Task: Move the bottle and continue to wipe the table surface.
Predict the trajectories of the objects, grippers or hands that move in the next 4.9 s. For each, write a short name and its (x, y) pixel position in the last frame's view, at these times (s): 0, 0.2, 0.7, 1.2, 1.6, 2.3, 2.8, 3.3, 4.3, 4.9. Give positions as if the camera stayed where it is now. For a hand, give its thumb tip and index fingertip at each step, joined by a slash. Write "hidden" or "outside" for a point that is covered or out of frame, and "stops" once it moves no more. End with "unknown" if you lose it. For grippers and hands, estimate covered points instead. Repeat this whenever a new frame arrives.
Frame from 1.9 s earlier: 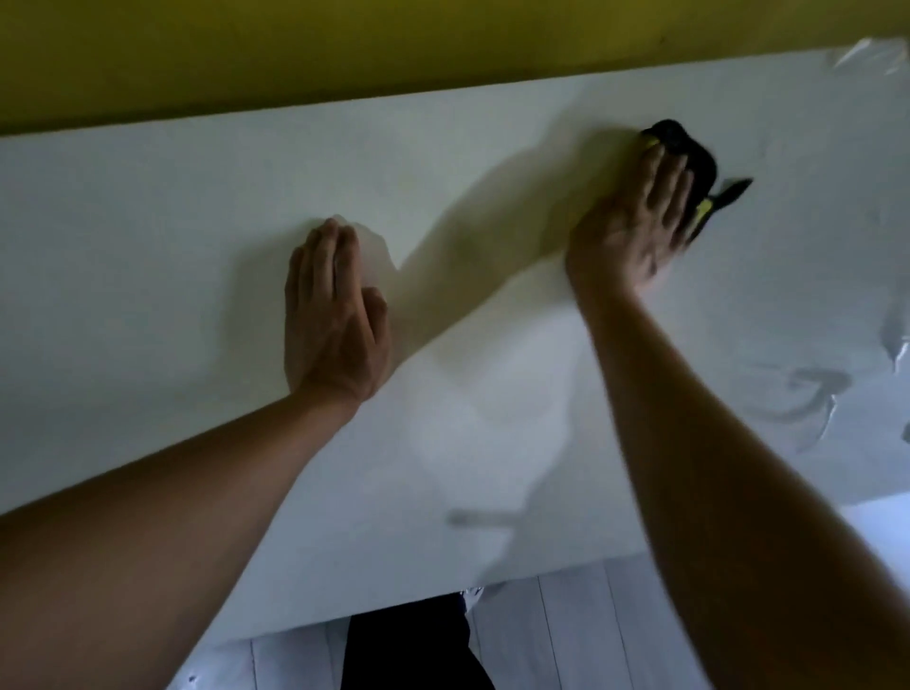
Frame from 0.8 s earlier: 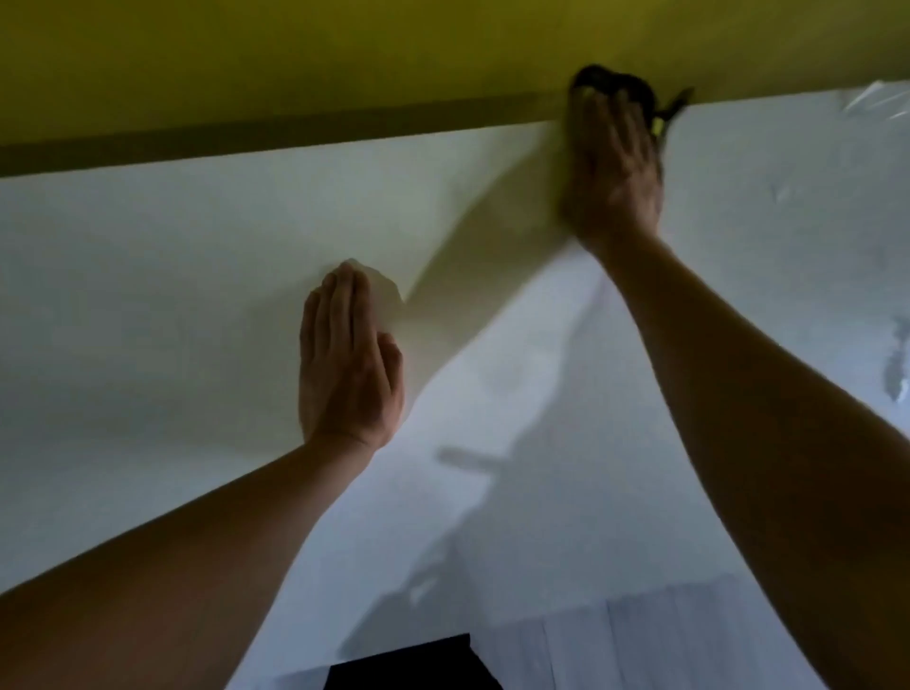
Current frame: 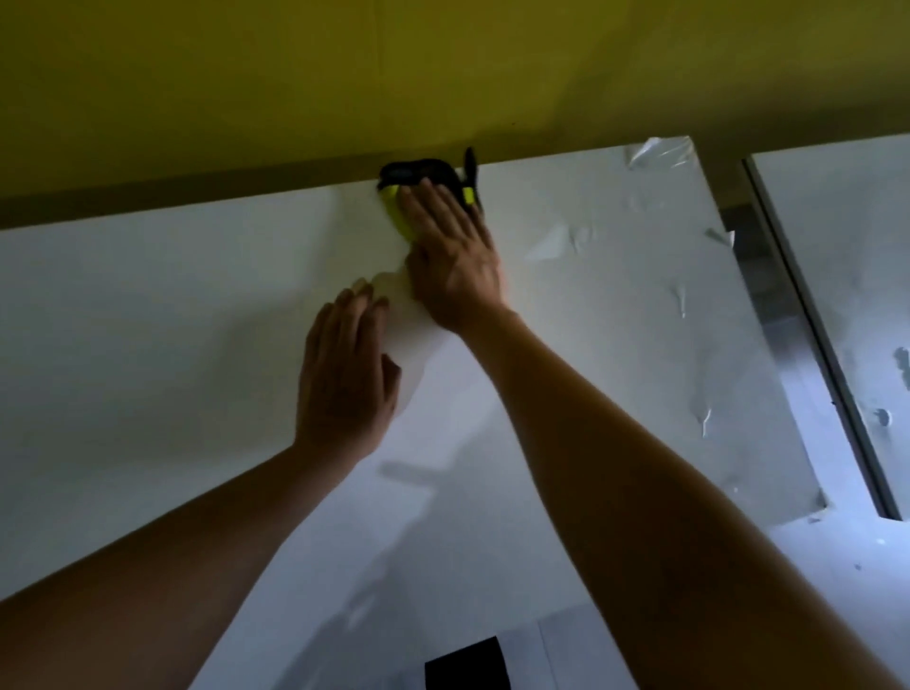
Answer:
yellow cloth with black trim: (429, 202) (560, 181) (567, 178) (508, 232) (578, 255) (551, 353) (728, 360) (780, 466) (686, 432) (671, 215)
left hand: (376, 353)/(369, 297) (413, 326)/(400, 269) (411, 323)/(400, 269) (412, 321)/(402, 271) (407, 325)/(403, 271) (412, 326)/(403, 271) (482, 457)/(494, 404) (491, 464)/(499, 409) (494, 463)/(498, 408) (575, 295)/(567, 259)
right hand: (416, 247)/(410, 194) (532, 208)/(543, 161) (549, 209)/(549, 167) (503, 275)/(489, 227) (560, 298)/(557, 251) (532, 407)/(532, 346) (692, 385)/(709, 341) (740, 490)/(762, 444) (664, 468)/(668, 414) (641, 245)/(652, 197)

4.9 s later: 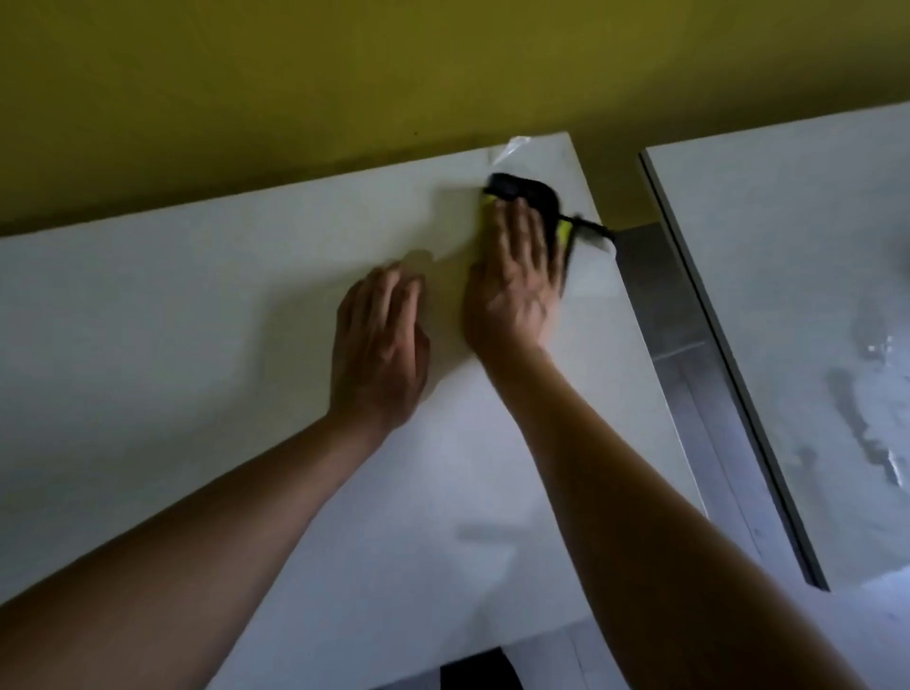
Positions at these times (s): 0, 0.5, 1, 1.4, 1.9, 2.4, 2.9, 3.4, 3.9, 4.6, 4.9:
yellow cloth with black trim: (523, 222) (436, 182) (574, 152) (569, 147) (629, 314) (636, 351) (635, 327) (696, 473) (730, 513) (560, 593) (689, 543)
left hand: (410, 316)/(406, 276) (420, 283)/(407, 238) (418, 283)/(408, 238) (415, 283)/(407, 232) (419, 281)/(413, 236) (413, 281)/(407, 239) (418, 281)/(409, 239) (439, 324)/(441, 276) (432, 532)/(457, 471) stops
right hand: (488, 258)/(505, 203) (425, 157)/(435, 145) (566, 164)/(597, 141) (565, 165)/(597, 132) (636, 320)/(648, 312) (642, 365)/(655, 348) (633, 326)/(653, 316) (698, 470)/(710, 466) (733, 524)/(758, 516) (570, 585)/(589, 613) (708, 548)/(710, 571)

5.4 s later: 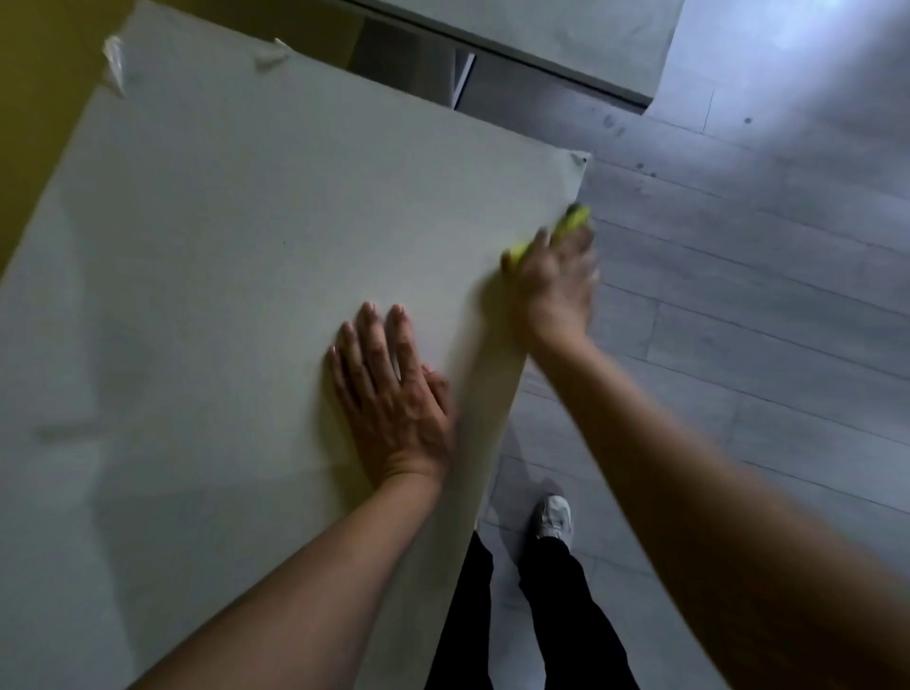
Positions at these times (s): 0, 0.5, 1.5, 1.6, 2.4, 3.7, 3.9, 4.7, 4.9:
yellow cloth with black trim: (549, 240) (515, 350) (504, 362) (511, 339) (477, 463) (435, 605) outside outside outside
left hand: (419, 367)/(386, 312) (420, 372)/(395, 316) (360, 600)/(344, 533) (357, 600)/(344, 533) (351, 604)/(341, 536) outside outside outside outside
right hand: (547, 227)/(585, 222) (511, 340)/(559, 321) (501, 361)/(557, 341) (509, 337)/(564, 319) (468, 474)/(521, 440) (426, 629)/(482, 582) outside outside outside

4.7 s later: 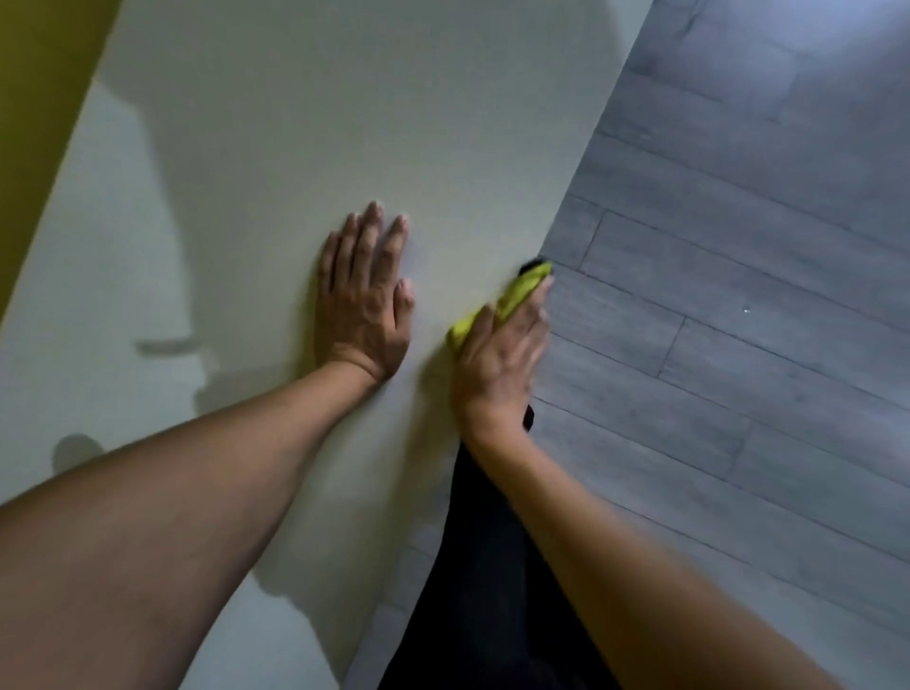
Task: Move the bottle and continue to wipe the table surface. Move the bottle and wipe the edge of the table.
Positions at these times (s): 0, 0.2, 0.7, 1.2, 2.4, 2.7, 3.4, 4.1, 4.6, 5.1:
yellow cloth with black trim: (502, 306) (529, 247) (462, 392) (517, 269) (394, 541) (353, 638) outside outside (215, 680) (98, 631)
pink and white bottle: hidden hidden hidden hidden (56, 642) (56, 642) (56, 642) (57, 637) (74, 622) (74, 622)
left hand: (402, 277)/(393, 217) (401, 280)/(392, 217) (402, 282)/(393, 218) (363, 389)/(361, 332) (288, 566)/(284, 512) (284, 571)/(283, 517) (277, 583)/(279, 522) (127, 625)/(54, 593) (71, 637)/(64, 588) (65, 688)/(41, 632)
right hand: (491, 302)/(551, 277) (521, 241)/(577, 221) (449, 393)/(509, 366) (513, 268)/(574, 251) (380, 549)/(440, 521) (340, 644)/(401, 611) outside outside outside (153, 659)/(73, 649)

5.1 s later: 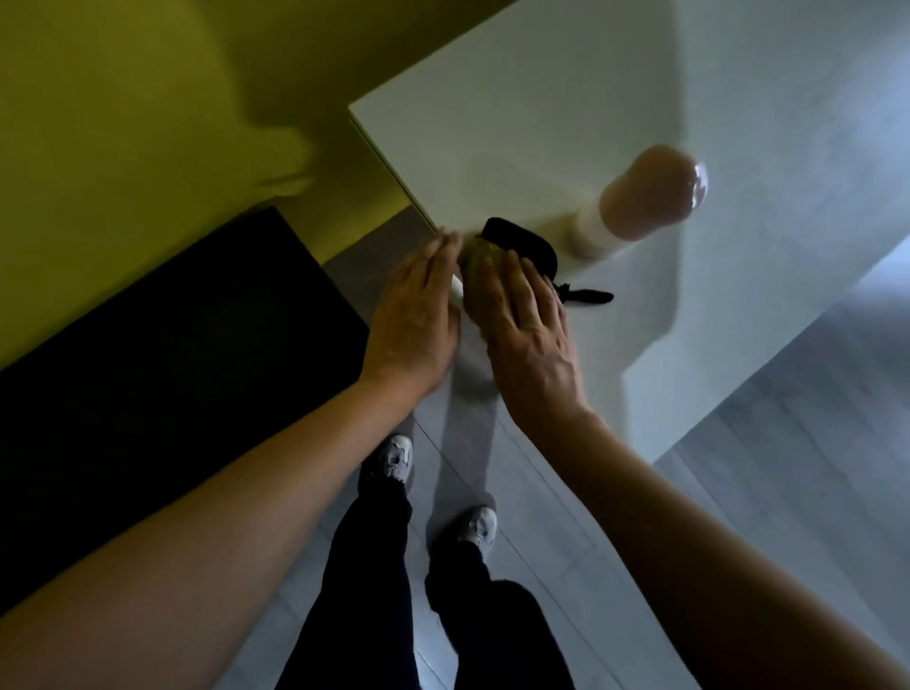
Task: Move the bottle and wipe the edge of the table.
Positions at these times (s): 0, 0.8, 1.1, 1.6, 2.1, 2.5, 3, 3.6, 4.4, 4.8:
yellow cloth with black trim: (509, 267) (622, 342) (554, 339) (516, 344) (568, 404) (482, 283) (406, 188) (343, 119) (371, 112) (515, 9)
left hand: (455, 300)/(451, 239) (616, 510)/(589, 483) (633, 479)/(598, 449) (646, 379)/(590, 379) (637, 369)/(589, 374) (636, 370)/(586, 377) (625, 361)/(585, 379) (513, 243)/(470, 229) (514, 191)/(465, 193) (537, 160)/(467, 134)
right hand: (499, 336)/(497, 264) (633, 366)/(606, 282) (567, 351)/(488, 298) (524, 345)/(458, 381) (581, 416)/(556, 441) (495, 296)/(463, 321) (412, 193)/(374, 192) (341, 109)/(327, 94) (370, 102)/(335, 86) (522, 0)/outside

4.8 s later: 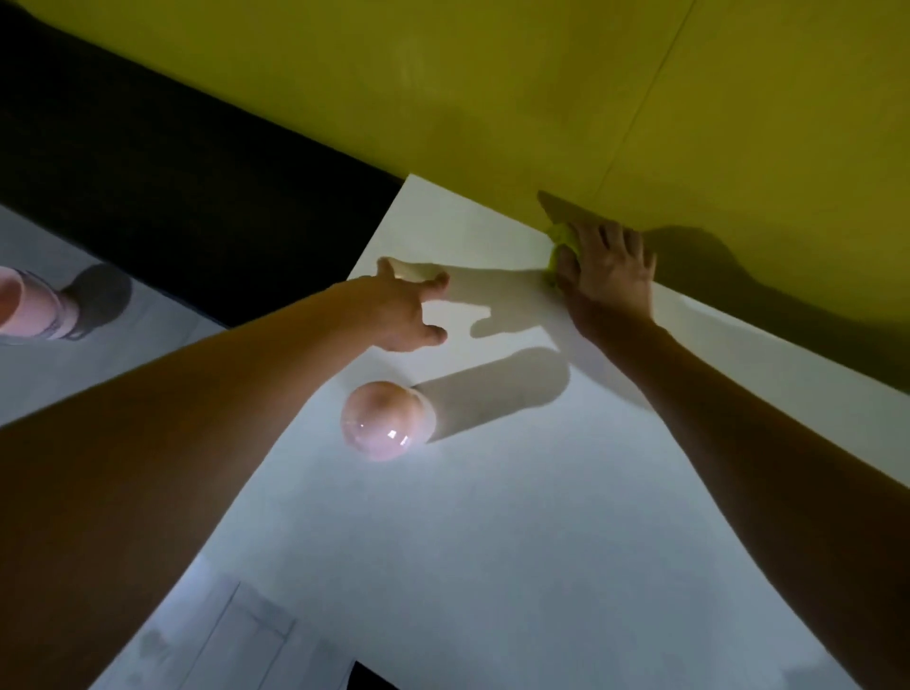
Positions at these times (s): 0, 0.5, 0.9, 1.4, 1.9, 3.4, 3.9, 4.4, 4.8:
yellow cloth with black trim: (572, 253) (561, 257) (579, 268) (764, 348) (718, 331) outside (809, 371) outside outside
left hand: (439, 328)/(440, 267) (537, 357)/(504, 295) (555, 391)/(544, 335) (563, 390)/(547, 332) (558, 393)/(545, 332) (785, 545)/(787, 479) (785, 541)/(784, 475) stops
right hand: (568, 251)/(583, 232) (560, 255)/(568, 238) (579, 262)/(589, 245) (773, 345)/(785, 339) (721, 326)/(735, 306) outside (820, 367)/(819, 348) outside outside

